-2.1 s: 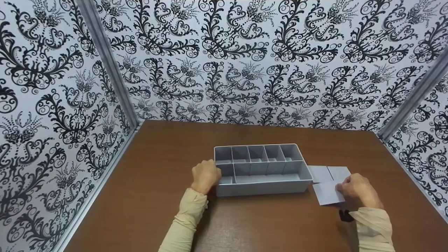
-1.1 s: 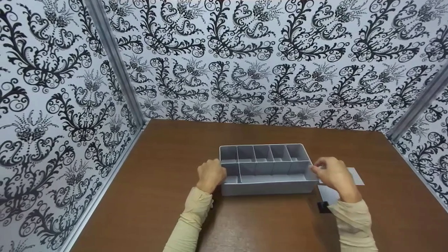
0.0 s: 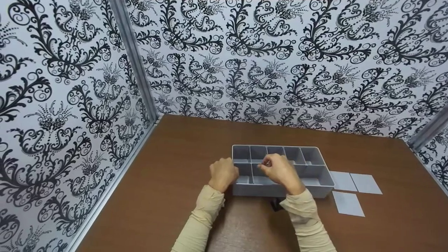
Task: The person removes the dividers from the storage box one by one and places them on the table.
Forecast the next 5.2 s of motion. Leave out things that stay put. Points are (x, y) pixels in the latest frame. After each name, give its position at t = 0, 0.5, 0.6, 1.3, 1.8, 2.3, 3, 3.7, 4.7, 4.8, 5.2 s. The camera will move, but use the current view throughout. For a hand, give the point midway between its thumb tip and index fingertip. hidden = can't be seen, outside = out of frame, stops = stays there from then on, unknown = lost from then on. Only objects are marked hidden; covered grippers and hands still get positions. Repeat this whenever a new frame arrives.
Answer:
right hand: (261, 169) (251, 173) (250, 173) (251, 175) stops

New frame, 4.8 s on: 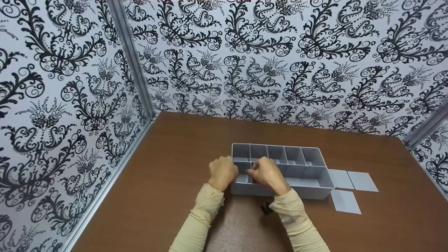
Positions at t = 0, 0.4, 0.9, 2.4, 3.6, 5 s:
gray square plastic divider: (251, 174) (250, 174) (250, 174) (250, 172) (249, 170) (269, 158)
right hand: (252, 176) (253, 174) (253, 172) (254, 172) (253, 169) (272, 153)

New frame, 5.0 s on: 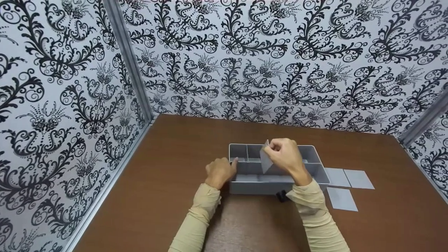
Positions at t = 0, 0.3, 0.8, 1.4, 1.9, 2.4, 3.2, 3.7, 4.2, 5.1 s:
gray square plastic divider: (266, 157) (277, 159) (304, 162) (354, 174) (376, 193) (374, 198) (371, 201) stops
right hand: (269, 153) (281, 154) (310, 159) (361, 174) (383, 191) (382, 199) unknown

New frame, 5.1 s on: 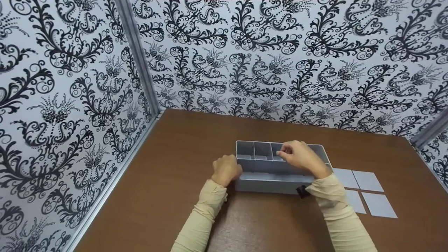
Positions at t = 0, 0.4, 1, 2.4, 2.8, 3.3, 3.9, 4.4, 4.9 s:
right hand: (281, 157) (266, 154) (257, 155) (256, 156) (256, 155) (257, 153) (256, 151) (254, 148) (255, 144)

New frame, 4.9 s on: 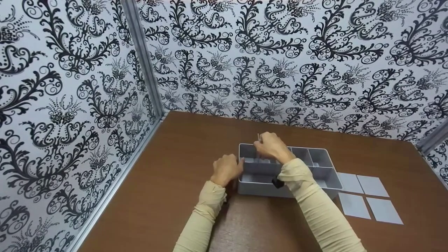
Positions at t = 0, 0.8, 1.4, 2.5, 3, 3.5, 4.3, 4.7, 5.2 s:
gray square plastic divider: (258, 146) (264, 142) (285, 146) (371, 197) (364, 227) (366, 233) (372, 233) stops
right hand: (259, 148) (269, 142) (290, 147) (374, 201) (373, 230) (383, 241) (319, 175) (296, 165) (282, 161)

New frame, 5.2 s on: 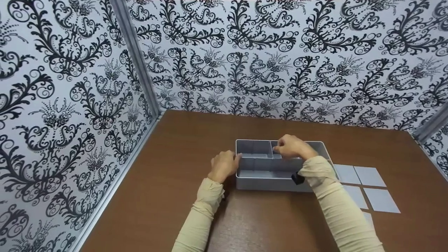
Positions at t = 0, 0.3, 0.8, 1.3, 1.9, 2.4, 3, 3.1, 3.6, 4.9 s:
gray square plastic divider: (272, 149) (272, 149) (271, 149) (270, 149) (270, 148) (271, 147) (271, 145) (271, 144) (272, 142) (279, 141)
right hand: (279, 155) (273, 155) (273, 157) (274, 156) (274, 154) (274, 153) (275, 149) (275, 148) (277, 145) (287, 143)

